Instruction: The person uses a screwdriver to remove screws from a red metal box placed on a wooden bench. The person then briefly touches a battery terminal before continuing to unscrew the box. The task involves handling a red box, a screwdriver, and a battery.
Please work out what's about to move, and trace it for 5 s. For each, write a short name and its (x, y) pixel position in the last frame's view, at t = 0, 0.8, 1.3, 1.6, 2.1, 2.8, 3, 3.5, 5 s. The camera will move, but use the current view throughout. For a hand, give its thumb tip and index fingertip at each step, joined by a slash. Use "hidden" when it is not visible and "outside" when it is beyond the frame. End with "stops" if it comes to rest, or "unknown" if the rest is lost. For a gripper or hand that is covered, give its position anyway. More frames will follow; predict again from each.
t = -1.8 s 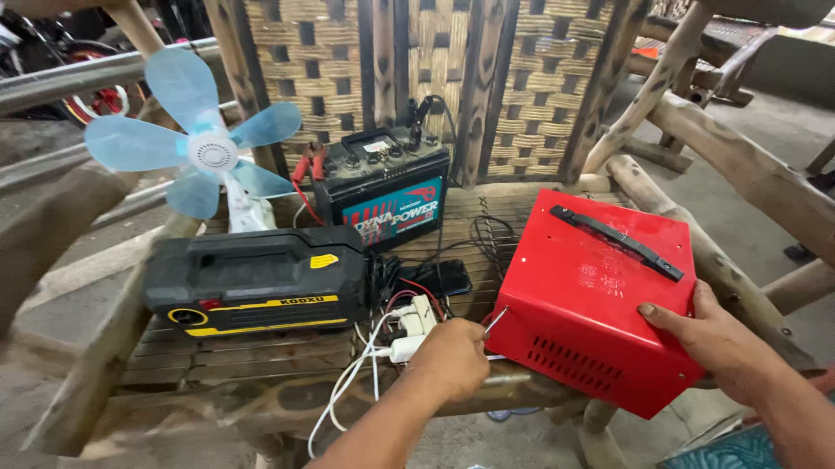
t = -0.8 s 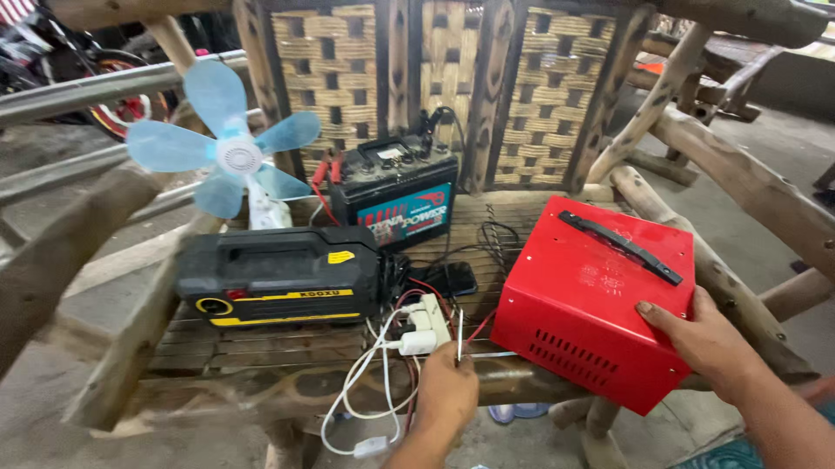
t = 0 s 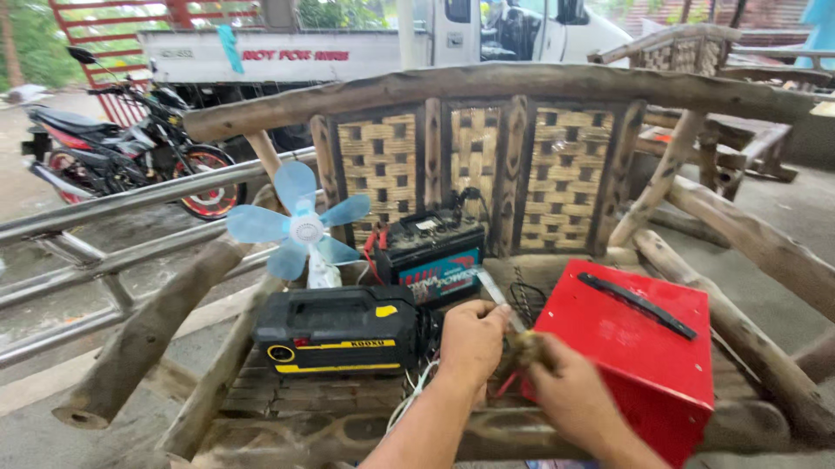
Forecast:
screwdriver with yellow handle: (513, 326) (518, 229) (502, 218) (501, 222) (542, 236) (579, 295) (583, 303) (576, 302) (576, 301)
left hand: (509, 305)/(513, 319) (428, 215)/(426, 212) (441, 219)/(438, 205) (444, 221)/(447, 207) (445, 221)/(447, 214) (551, 321)/(551, 320) (559, 341)/(557, 337) (557, 348)/(553, 343) (553, 341)/(550, 341)
right hand: (528, 358)/(522, 348) (517, 245)/(525, 244) (498, 236)/(498, 239) (496, 240)/(493, 240) (536, 253)/(534, 253) (591, 313)/(590, 298) stops

